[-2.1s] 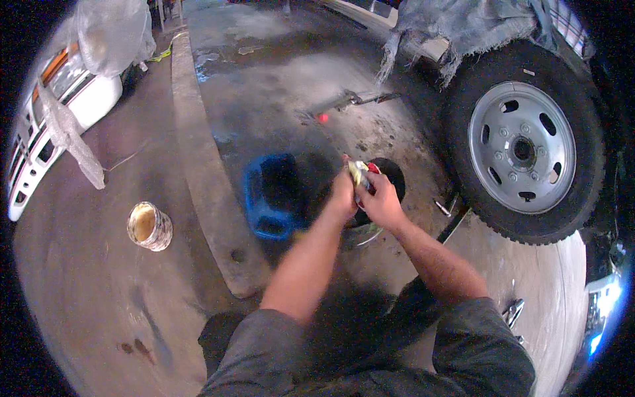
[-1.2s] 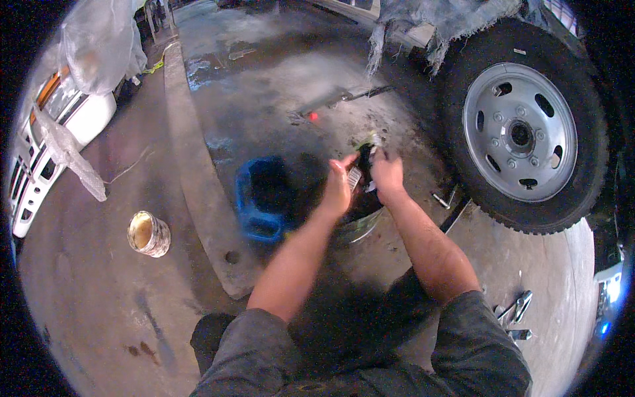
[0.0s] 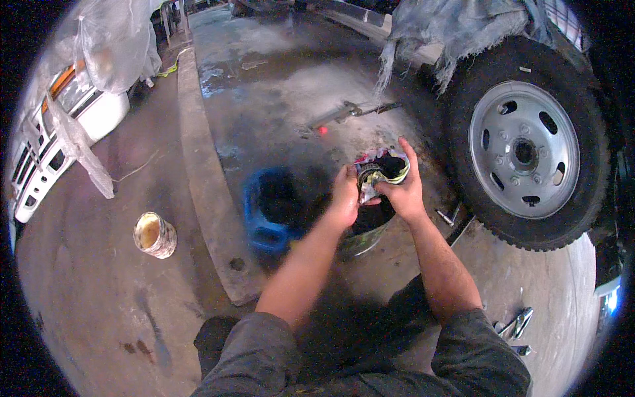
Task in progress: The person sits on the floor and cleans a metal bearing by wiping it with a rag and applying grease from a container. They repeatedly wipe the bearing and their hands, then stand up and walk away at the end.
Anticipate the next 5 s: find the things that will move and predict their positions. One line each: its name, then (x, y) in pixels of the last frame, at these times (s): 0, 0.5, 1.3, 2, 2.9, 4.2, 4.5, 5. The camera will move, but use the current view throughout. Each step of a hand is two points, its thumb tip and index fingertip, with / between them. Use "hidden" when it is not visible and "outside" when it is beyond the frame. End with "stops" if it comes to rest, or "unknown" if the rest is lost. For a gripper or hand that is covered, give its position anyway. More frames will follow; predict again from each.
metal tapered roller bearing: (368, 178) hidden hidden hidden hidden hidden hidden (373, 203)
round multicolored rag: (383, 173) (376, 168) (373, 156) (384, 155) (293, 154) (297, 173) (306, 172) (315, 172)
left hand: (357, 162)/(367, 160) (337, 164)/(357, 165) (375, 168)/(379, 166) (385, 161)/(389, 169) (282, 144)/(296, 148) (279, 156)/(303, 155) (291, 152)/(309, 152) (298, 149)/(323, 154)
right hand: (381, 182)/(402, 141) (375, 171)/(385, 161) (391, 169)/(371, 169) (384, 172)/(376, 168) (373, 188)/(378, 185) (354, 227)/(360, 222) (359, 224)/(365, 220) (364, 190)/(361, 203)

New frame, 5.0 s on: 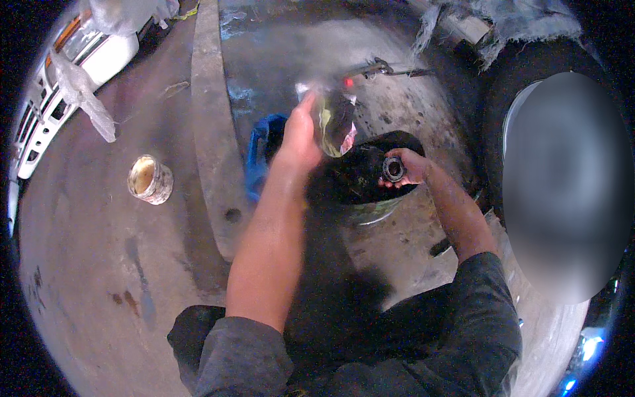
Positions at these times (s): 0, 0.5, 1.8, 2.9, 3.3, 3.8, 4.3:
metal tapered roller bearing: (394, 169) hidden hidden (364, 139) (372, 147) (382, 158) (380, 149)
round multicolored rag: (333, 120) (333, 124) (366, 132) (403, 117) (343, 149) (443, 69) (391, 111)
left hand: (316, 90)/(346, 101) (300, 100)/(341, 104) (375, 132)/(362, 130) (342, 108)/(381, 100) (363, 114)/(406, 103) (354, 104)/(408, 122) (363, 105)/(400, 115)
right hand: (386, 152)/(380, 166) (387, 164)/(386, 144) (383, 130)/(374, 133) (419, 92)/(421, 84) (379, 148)/(378, 124) (445, 94)/(443, 92) (406, 120)/(414, 114)

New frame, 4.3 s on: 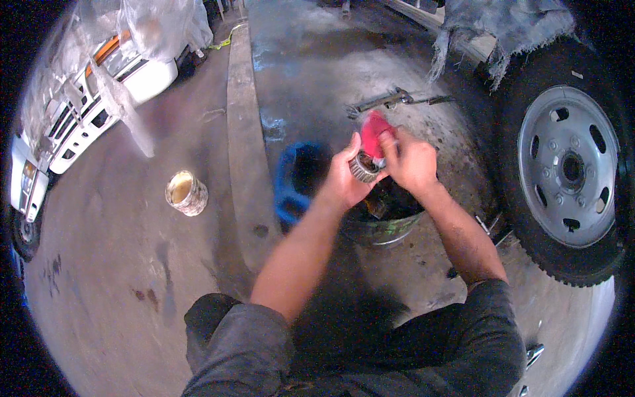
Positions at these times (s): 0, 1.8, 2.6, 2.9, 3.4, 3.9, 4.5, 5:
metal tapered roller bearing: (364, 167) (350, 163) (345, 162) (343, 163) (341, 172) hidden hidden hidden
round multicolored rag: (377, 136) (364, 149) (408, 145) (307, 207) (286, 288) (311, 190) (266, 237) (305, 188)
left hand: (350, 132)/(380, 138) (342, 124)/(371, 133) (341, 134)/(354, 135) (330, 152)/(340, 146) (334, 155)/(340, 158) (328, 162)/(335, 159) (360, 177)/(358, 176) (348, 197)/(347, 190)
right hand: (390, 143)/(398, 137) (383, 164)/(366, 145) (417, 123)/(398, 120) (317, 210)/(331, 171) (309, 302)/(277, 292) (319, 192)/(321, 186) (290, 239)/(287, 223) (314, 193)/(315, 185)

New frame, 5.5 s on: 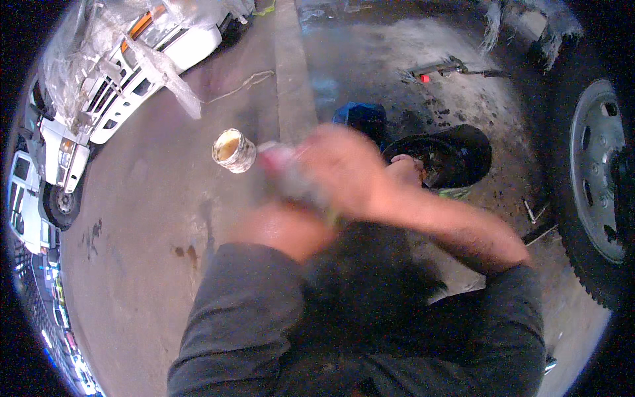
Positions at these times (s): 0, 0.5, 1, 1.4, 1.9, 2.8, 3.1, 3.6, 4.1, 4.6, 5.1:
metal tapered roller bearing: hidden hidden hidden hidden (349, 98) (410, 100) (425, 96) (459, 95) (463, 92) (468, 88) (472, 84)
round multicolored rag: (293, 179) (409, 119) (366, 127) (363, 240) (404, 128) (420, 150) (433, 152) (479, 158) (528, 207) (521, 197) (460, 177)
left hand: (404, 188)/(404, 182) (418, 130)/(417, 131) (348, 102)/(354, 98) (346, 114)/(352, 108) (338, 84)/(352, 82) (388, 119)/(397, 117) (419, 132)/(435, 130) (482, 160)/(462, 159) (511, 183)/(523, 166) (510, 189)/(519, 183) (454, 165)/(457, 168)
right hand: (305, 165)/(306, 166) (412, 110)/(419, 115) (373, 149)/(365, 129) (375, 240)/(360, 260) (408, 104)/(410, 93) (415, 97)/(409, 99) (423, 92)/(419, 95) (444, 89)/(461, 90) (453, 99)/(469, 95) (437, 117)/(442, 106) (466, 79)/(471, 89)

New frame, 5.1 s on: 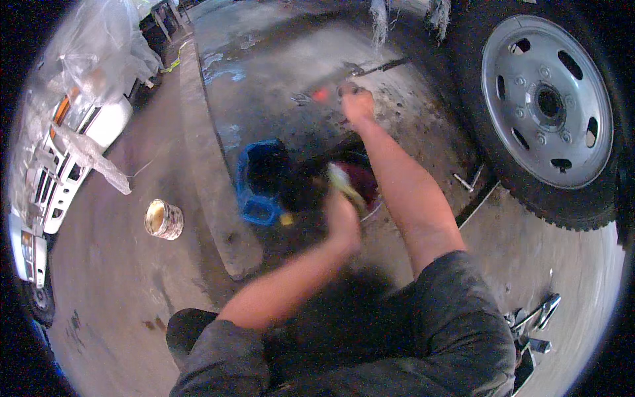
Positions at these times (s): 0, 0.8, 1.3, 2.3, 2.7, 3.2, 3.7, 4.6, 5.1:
metal tapered roller bearing: (348, 90) (340, 97) (343, 120) hidden hidden (367, 153) (297, 190) (259, 235) (254, 222)
round multicolored rag: (353, 189) (335, 170) (324, 141) (365, 167) (391, 185) (385, 195) (306, 227) (266, 267) (261, 256)
white tub of grease: (164, 219) (164, 219) (164, 219) (164, 219) (164, 219) (164, 219) (157, 225) (187, 263) (181, 267)
left hand: (341, 180)/(350, 180) (317, 138)/(333, 129) (260, 192)/(292, 196) outside/(346, 393) outside/(372, 384) outside (164, 238)/(156, 230) (204, 281)/(197, 267) (191, 283)/(181, 272)
right hand: (339, 88)/(351, 95) (324, 99)/(332, 106) (324, 109)/(320, 116) (337, 147)/(327, 164) (370, 139)/(358, 151) (369, 156)/(364, 157) (286, 197)/(295, 191) (252, 237)/(253, 240) (246, 223)/(248, 226)

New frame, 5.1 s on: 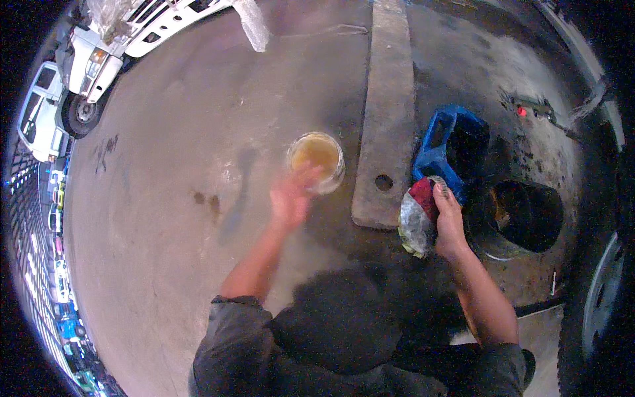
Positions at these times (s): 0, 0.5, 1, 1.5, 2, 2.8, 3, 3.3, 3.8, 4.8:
metal tapered roller bearing: (440, 188) (443, 183) (442, 179) (426, 180) (439, 185) (375, 202) (324, 232) (293, 241) (280, 242) (348, 188)
round multicolored rag: (419, 217) (419, 211) (411, 201) (366, 200) (367, 139) (386, 141) stops
left hand: (315, 187)/(307, 169) (325, 209)/(311, 185) (368, 217)/(367, 194) (348, 188)/(344, 177) (366, 144)/(369, 133) (376, 206)/(374, 200) (324, 232)/(327, 226) (293, 239)/(296, 237) (278, 240)/(283, 238) (347, 187)/(352, 176)
right hand: (437, 185)/(426, 183) (438, 184)/(432, 178) (433, 177)/(430, 174) (424, 177)/(423, 181) (461, 186)/(438, 180) (363, 226)/(386, 195) (344, 244)/(349, 205) (300, 194)/(314, 165) (287, 164)/(311, 159) (404, 205)/(361, 181)

